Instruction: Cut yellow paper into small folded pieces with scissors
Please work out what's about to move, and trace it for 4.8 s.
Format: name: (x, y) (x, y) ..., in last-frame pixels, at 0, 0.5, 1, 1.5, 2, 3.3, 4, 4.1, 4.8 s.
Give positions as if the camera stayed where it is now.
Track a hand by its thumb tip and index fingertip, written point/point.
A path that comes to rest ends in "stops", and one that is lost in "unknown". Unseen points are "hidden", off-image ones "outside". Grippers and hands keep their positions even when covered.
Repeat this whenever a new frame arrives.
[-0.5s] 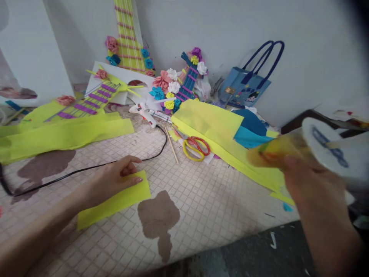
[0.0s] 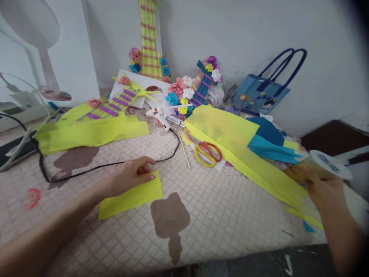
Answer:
small yellow paper sheet: (131, 195) (131, 195) (129, 192) (131, 191) (130, 191) (141, 177) (132, 163) (127, 155) (118, 150)
red and yellow scissors: (204, 152) (204, 152) (201, 151) (197, 147) (168, 167) (181, 158) (181, 163) (178, 171) (165, 188)
left hand: (155, 175)/(155, 168) (157, 171)/(154, 174) (152, 169)/(147, 171) (153, 164)/(147, 166) (153, 161)/(149, 166) (143, 177)/(146, 173) (133, 162)/(136, 158) (127, 154)/(129, 150) (119, 146)/(124, 139)

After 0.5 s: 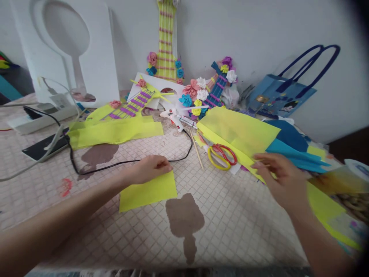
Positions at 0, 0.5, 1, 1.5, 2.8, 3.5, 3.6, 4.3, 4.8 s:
small yellow paper sheet: (149, 192) (148, 188) (150, 187) (149, 187) (159, 175) (152, 161) (147, 153) (139, 148) (141, 150)
red and yellow scissors: (218, 154) (215, 153) (215, 149) (184, 167) (198, 158) (199, 163) (196, 172) (184, 187) (185, 186)
left hand: (173, 170)/(169, 173) (170, 168)/(164, 170) (171, 163)/(164, 165) (171, 160)/(166, 165) (161, 175)/(163, 171) (153, 160)/(155, 156) (147, 152)/(149, 148) (141, 144)/(144, 138) (143, 145)/(146, 139)
right hand: (248, 158)/(247, 155) (215, 155)/(222, 150) (201, 154)/(206, 156) (170, 181)/(180, 175) (181, 169)/(187, 166) (198, 167)/(183, 167) (203, 169)/(178, 173) (196, 173)/(165, 207) (196, 173)/(167, 207)

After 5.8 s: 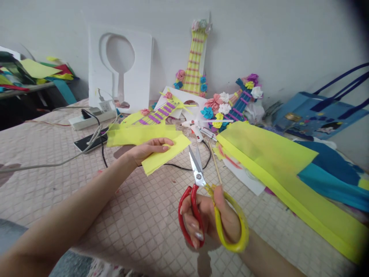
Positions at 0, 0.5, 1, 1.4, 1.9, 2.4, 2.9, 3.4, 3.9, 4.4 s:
small yellow paper sheet: (166, 155) (166, 156) (167, 155) (167, 156) (169, 160) (165, 161) (164, 164) (165, 164) (163, 163) (165, 167)
left hand: (168, 150)/(172, 146) (169, 150)/(172, 146) (169, 150)/(172, 145) (169, 150)/(172, 146) (169, 159)/(174, 153) (166, 163)/(169, 161) (165, 165)/(170, 162) (165, 164)/(169, 162) (164, 164)/(168, 162) (166, 169)/(171, 167)
right hand: (219, 185)/(189, 215) (219, 185)/(190, 215) (215, 185)/(186, 218) (217, 185)/(187, 214) (214, 185)/(187, 213) (213, 185)/(186, 212) (212, 184)/(189, 215) (215, 185)/(195, 216) (214, 185)/(197, 217) (216, 185)/(191, 216)

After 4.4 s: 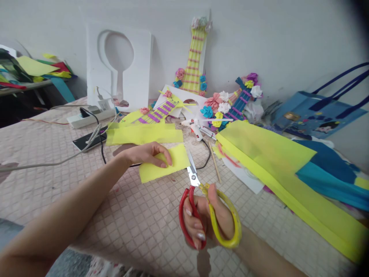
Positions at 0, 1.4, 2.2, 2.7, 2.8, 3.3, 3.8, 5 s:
small yellow paper sheet: (164, 165) (167, 170) (166, 171) (166, 171) (166, 171) (165, 169) (168, 162) (191, 177)
red and yellow scissors: (201, 197) (201, 196) (201, 196) (202, 195) (202, 195) (205, 192) (230, 161) (240, 170)
left hand: (165, 168)/(171, 166) (168, 172)/(172, 171) (167, 174)/(171, 172) (168, 176)/(172, 174) (167, 176)/(172, 174) (166, 174)/(171, 172) (174, 157)/(176, 159) (191, 171)/(187, 159)
right hand: (215, 183)/(191, 214) (209, 182)/(189, 212) (212, 183)/(191, 213) (213, 182)/(194, 212) (214, 182)/(196, 212) (217, 179)/(200, 207) (230, 165)/(236, 159) (200, 174)/(201, 179)

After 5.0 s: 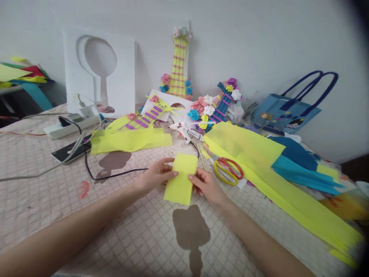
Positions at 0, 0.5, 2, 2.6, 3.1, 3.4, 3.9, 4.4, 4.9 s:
small yellow paper sheet: (181, 179) (177, 170) (181, 185) (179, 190) (180, 189) (179, 192) (177, 189) (189, 190) (178, 183)
small yellow paper sheet: hidden (193, 172) (189, 164) stops
left hand: (179, 174)/(177, 162) (172, 166)/(169, 163) (181, 177)/(177, 177) (183, 179)/(179, 182) (182, 180)/(178, 182) (182, 178)/(175, 184) (180, 172)/(173, 185) (181, 187)/(188, 176) (180, 171)/(179, 181)
right hand: (188, 176)/(190, 180) (192, 173)/(194, 176) (195, 172)/(189, 171) (184, 179)/(187, 183) (185, 178)/(188, 183) (186, 178)/(188, 185) (189, 183)/(187, 175) (191, 175)/(192, 175) (193, 172)/(188, 179)

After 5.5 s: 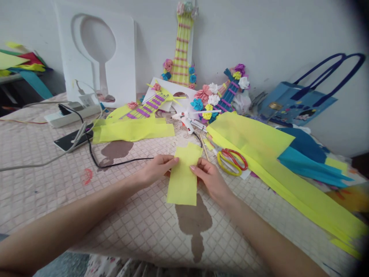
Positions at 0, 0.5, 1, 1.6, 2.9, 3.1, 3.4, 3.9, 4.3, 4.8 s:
small yellow paper sheet: (183, 176) (184, 180) (181, 182) (180, 183) (180, 182) (179, 179) (179, 185) (178, 188) (177, 188) (176, 181)
left hand: (182, 160)/(181, 169) (180, 162)/(179, 161) (184, 164)/(180, 161) (185, 169)/(182, 166) (184, 172)/(179, 170) (182, 173)/(177, 171) (183, 177)/(178, 175) (182, 180)/(179, 179) (184, 171)/(178, 176) (182, 164)/(173, 173)
right hand: (191, 167)/(192, 168) (195, 165)/(197, 163) (195, 169)/(191, 168) (188, 170)/(188, 174) (192, 166)/(193, 172) (194, 164)/(193, 170) (188, 168)/(189, 175) (191, 168)/(189, 176) (187, 173)/(189, 179) (189, 169)/(192, 177)

